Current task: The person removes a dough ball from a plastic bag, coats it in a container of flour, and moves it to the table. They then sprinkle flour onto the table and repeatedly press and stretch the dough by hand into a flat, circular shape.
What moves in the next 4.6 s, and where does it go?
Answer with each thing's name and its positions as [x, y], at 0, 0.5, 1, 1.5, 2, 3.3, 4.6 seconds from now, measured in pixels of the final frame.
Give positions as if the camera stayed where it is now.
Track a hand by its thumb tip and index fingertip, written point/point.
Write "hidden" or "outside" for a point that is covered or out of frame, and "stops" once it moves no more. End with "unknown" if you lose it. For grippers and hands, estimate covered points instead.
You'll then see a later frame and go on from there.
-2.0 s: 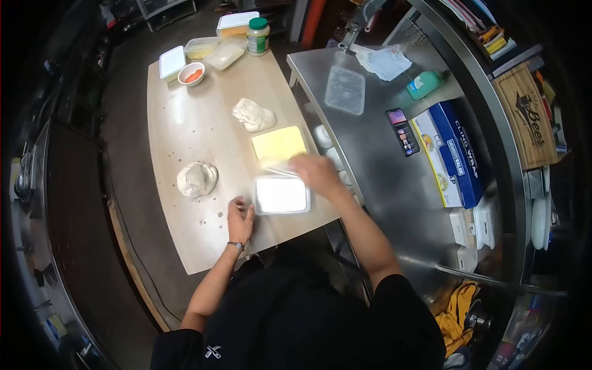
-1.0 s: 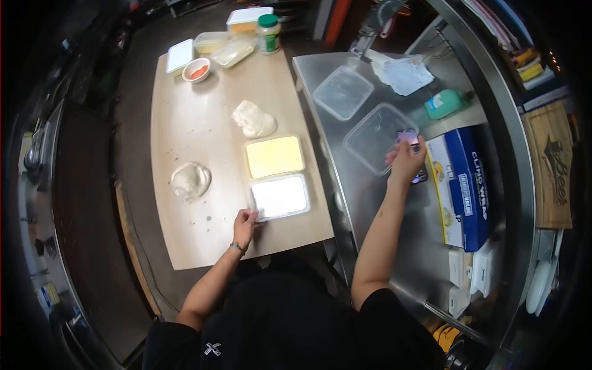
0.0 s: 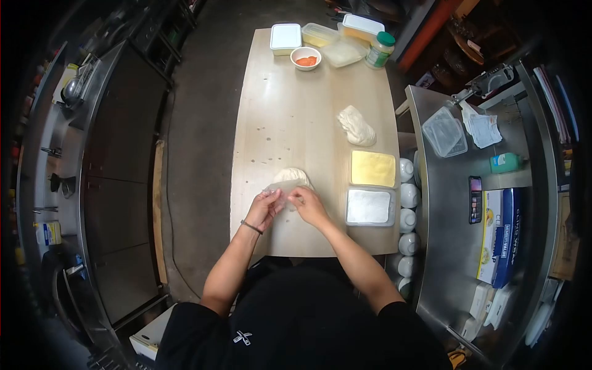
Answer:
dough ball: [291, 182] [283, 216] [308, 191] [283, 180] [287, 186] [284, 228] [306, 204]
clear plastic bag: [285, 190] [283, 206] [300, 195] [276, 183] [279, 187] [279, 221] [295, 195]
left hand: [279, 187]/[281, 189] [274, 197]/[276, 183] [273, 184]/[277, 190] [250, 182]/[252, 186] [267, 177]/[274, 182] [280, 219]/[286, 216] [285, 178]/[298, 188]
right hand: [289, 195]/[291, 192] [285, 203]/[284, 204] [319, 183]/[321, 187] [263, 186]/[271, 180] [271, 195]/[295, 177] [284, 225]/[287, 213] [315, 218]/[331, 195]

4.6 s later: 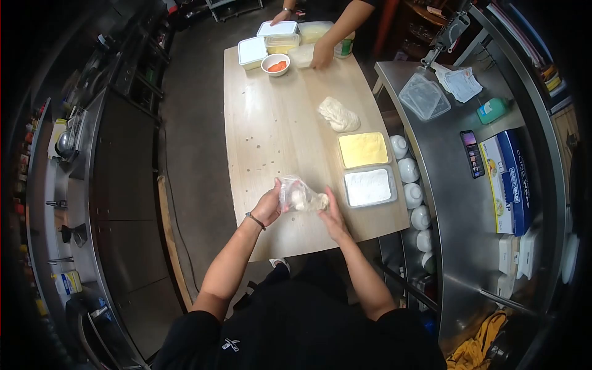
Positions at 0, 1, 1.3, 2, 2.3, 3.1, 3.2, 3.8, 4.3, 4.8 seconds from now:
dough ball: [306, 198] [310, 193] [307, 192] [296, 201] [306, 207] [304, 206] [303, 205] [304, 205] [351, 194] [364, 184]
clear plastic bag: [293, 192] [232, 177] [237, 189] [229, 212] [267, 217] [432, 140] stops
left hand: [279, 176]/[295, 185] [209, 167]/[202, 163] [231, 173]/[229, 165] [234, 217]/[235, 206] [258, 207]/[261, 196] [287, 209]/[279, 194] [292, 204]/[277, 189] [301, 208]/[297, 203] [335, 223]/[334, 201] [301, 230]/[300, 220]
right hand: [316, 209]/[328, 184] [340, 204]/[330, 182] [314, 199]/[316, 184] [297, 199]/[296, 182] [280, 236]/[279, 204] [437, 147]/[448, 136] [437, 151]/[444, 143] [296, 219]/[309, 196] [359, 203]/[359, 187] [373, 186]/[374, 174]

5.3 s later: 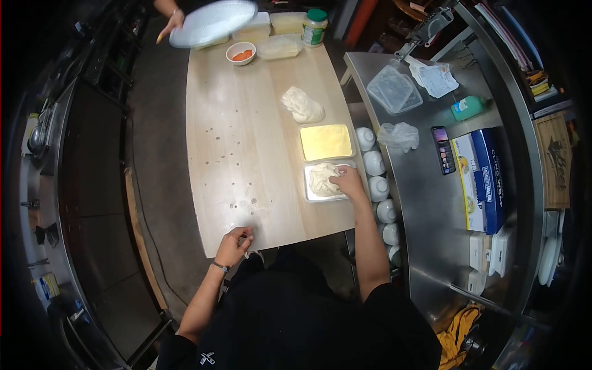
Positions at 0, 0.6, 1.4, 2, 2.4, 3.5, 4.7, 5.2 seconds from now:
dough ball: [325, 179] [320, 182] [336, 176] [322, 180] [320, 182] [324, 178] [253, 202] [257, 207]
left hand: [251, 236]/[250, 228] [247, 239]/[247, 230] [252, 233]/[252, 224] [248, 236]/[248, 228] [242, 238]/[242, 230] [248, 233]/[248, 225] [241, 185]/[257, 189] [243, 188]/[249, 195]
right hand: [331, 177]/[340, 165] [317, 182]/[316, 173] [329, 179]/[345, 169] [323, 181]/[335, 169] [321, 184]/[329, 172] [318, 187]/[328, 170] [263, 179]/[260, 184] [264, 187]/[270, 188]

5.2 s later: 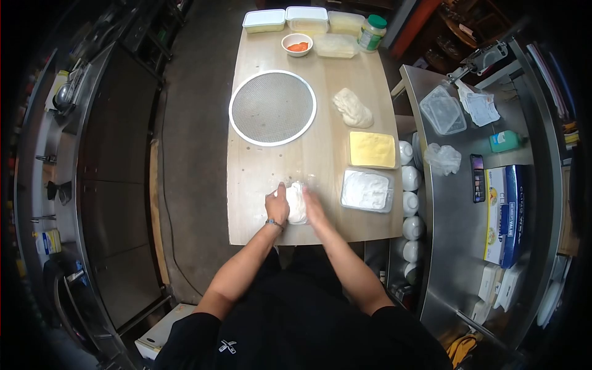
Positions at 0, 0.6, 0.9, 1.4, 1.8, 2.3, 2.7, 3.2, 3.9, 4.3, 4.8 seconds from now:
dough ball: [295, 203] [300, 204] [305, 206] [305, 203] [309, 197] [304, 196] [304, 196] [303, 191] [293, 203] stops
container of white flour: [366, 191] [366, 191] [366, 191] [366, 191] [366, 191] [366, 191] [366, 191] [366, 191] [366, 191] [366, 191] [374, 173]
container of yellow cornmeal: [372, 150] [372, 150] [372, 150] [372, 150] [372, 150] [372, 150] [372, 150] [372, 150] [372, 150] [372, 150] [372, 136]
left hand: [284, 180]/[288, 189] [284, 180]/[297, 191] [304, 180]/[299, 188] [296, 177]/[297, 182] [292, 184]/[290, 184] [273, 193]/[273, 198] [283, 192]/[281, 188] [301, 185]/[301, 182] [291, 190]/[293, 188] stops
right hand: [305, 183]/[308, 185] [315, 184]/[320, 189] [306, 174]/[306, 181] [309, 175]/[310, 187] [356, 190]/[362, 181] [325, 194]/[323, 188] [298, 208]/[293, 191] [313, 182]/[315, 178] [324, 186]/[320, 184] [360, 222]/[363, 228] [363, 195]/[370, 183]

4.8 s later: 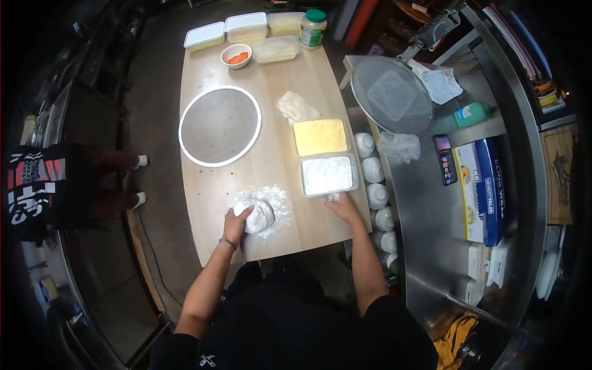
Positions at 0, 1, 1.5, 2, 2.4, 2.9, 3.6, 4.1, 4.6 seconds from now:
left hand: [250, 204]/[246, 203] [249, 196]/[244, 204] [263, 220]/[255, 197] [262, 235]/[253, 209] [264, 239]/[255, 218] [251, 200]/[251, 194] [262, 214]/[253, 191] [266, 236]/[257, 210] [242, 243]/[242, 236]
right hand: [322, 199]/[328, 185] [264, 190]/[271, 188] [252, 225]/[260, 197] [250, 237]/[260, 206] [256, 237]/[262, 216] [254, 192]/[260, 181] [249, 218]/[257, 191] [249, 237]/[262, 208] [317, 135]/[321, 125]

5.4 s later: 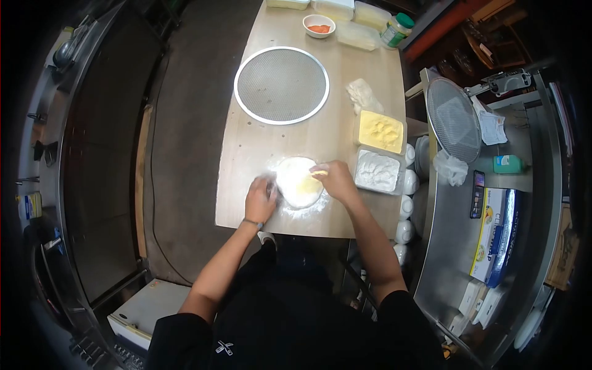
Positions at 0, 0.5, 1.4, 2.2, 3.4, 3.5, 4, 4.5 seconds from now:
dough ball: [300, 182] [299, 187] [251, 179] [301, 182] [300, 180] [299, 177] [298, 175] [303, 172]
left hand: [276, 187]/[273, 176] [297, 183]/[290, 170] [248, 173]/[251, 163] [296, 199]/[296, 177] [294, 220]/[293, 189] [288, 210]/[289, 191] [285, 177]/[276, 164] [304, 181]/[303, 157]
right hand: [314, 172]/[313, 168] [324, 167]/[319, 159] [282, 177]/[287, 156] [299, 198]/[305, 176] [283, 216]/[298, 193] [289, 212]/[298, 193] [306, 175]/[315, 156] [296, 172]/[308, 155]

